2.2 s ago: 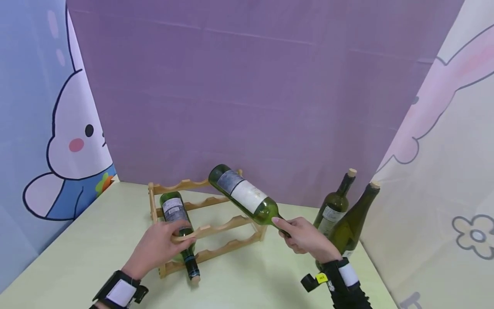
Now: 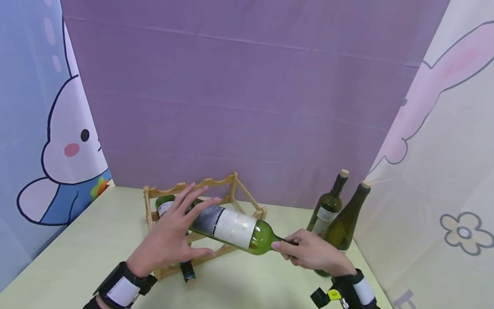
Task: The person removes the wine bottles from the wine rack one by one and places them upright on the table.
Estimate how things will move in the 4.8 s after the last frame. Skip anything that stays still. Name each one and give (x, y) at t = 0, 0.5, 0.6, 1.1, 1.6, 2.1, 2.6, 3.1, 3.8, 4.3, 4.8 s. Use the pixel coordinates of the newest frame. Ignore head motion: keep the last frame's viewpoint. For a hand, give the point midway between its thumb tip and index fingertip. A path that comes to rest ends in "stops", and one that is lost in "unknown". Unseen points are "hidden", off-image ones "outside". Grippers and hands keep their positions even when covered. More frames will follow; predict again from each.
green wine bottle with white label: (233, 229) (231, 242) (231, 243) (230, 246) (228, 246) (227, 238) (224, 236) (224, 236) (230, 240) (234, 249) (240, 254)
left hand: (214, 222) (221, 231) (221, 232) (218, 239) (212, 240) (208, 236) (208, 238) (212, 243) (224, 250) (231, 256) (236, 257)
right hand: (277, 248) (277, 257) (277, 257) (276, 259) (270, 254) (280, 220) (290, 211) (290, 209) (271, 207) (255, 201) (244, 201)

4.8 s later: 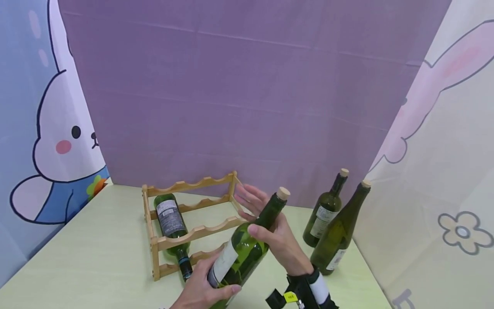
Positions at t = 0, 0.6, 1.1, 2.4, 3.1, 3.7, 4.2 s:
green wine bottle with white label: (241, 254) (243, 257) (244, 258) (249, 261) (261, 261) (272, 259) (282, 255)
left hand: (237, 256) (238, 261) (240, 261) (227, 251) (205, 234) (195, 225) (191, 229)
right hand: (245, 202) (247, 220) (251, 218) (256, 220) (268, 221) (278, 220) (289, 217)

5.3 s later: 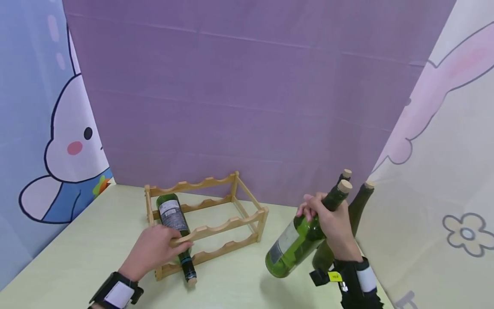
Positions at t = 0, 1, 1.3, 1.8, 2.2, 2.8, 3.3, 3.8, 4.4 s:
green wine bottle with white label: (298, 239) (302, 227) (301, 221) (301, 215) stops
right hand: (304, 201) (303, 188) (302, 185) (299, 180) (298, 177) (296, 177) stops

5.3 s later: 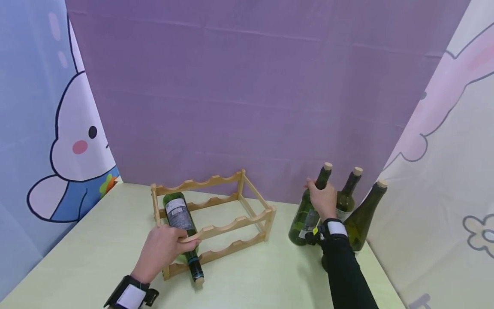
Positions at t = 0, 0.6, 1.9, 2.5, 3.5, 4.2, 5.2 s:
right hand: (302, 180) (305, 176) (315, 178) (318, 185) (285, 209) (265, 222) (236, 240)

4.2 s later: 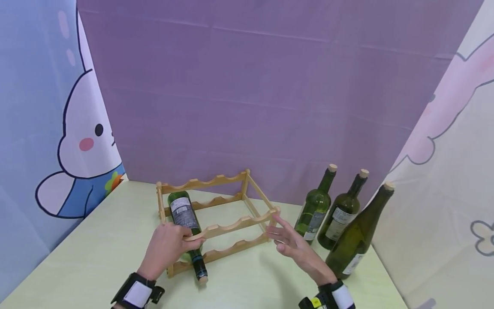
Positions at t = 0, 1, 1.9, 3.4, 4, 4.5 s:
right hand: (270, 222) (240, 240) (217, 249) (190, 263) (193, 261) (196, 261)

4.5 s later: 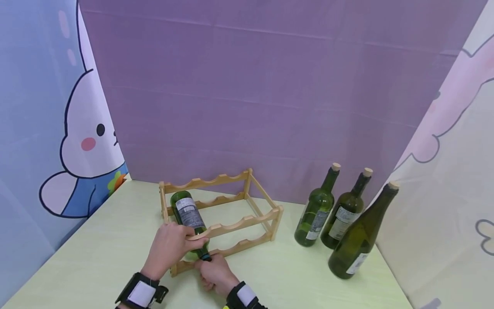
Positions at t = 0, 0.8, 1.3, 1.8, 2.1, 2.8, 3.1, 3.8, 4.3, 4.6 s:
green wine bottle with gray label: (191, 222) (190, 224) (190, 227) (191, 233) (195, 238) (200, 248) (204, 252) (215, 259) (225, 263) (234, 266)
right hand: (199, 261) (202, 266) (207, 270) (211, 278) (216, 283) (226, 290) (231, 292) (251, 293) (270, 291) (279, 290)

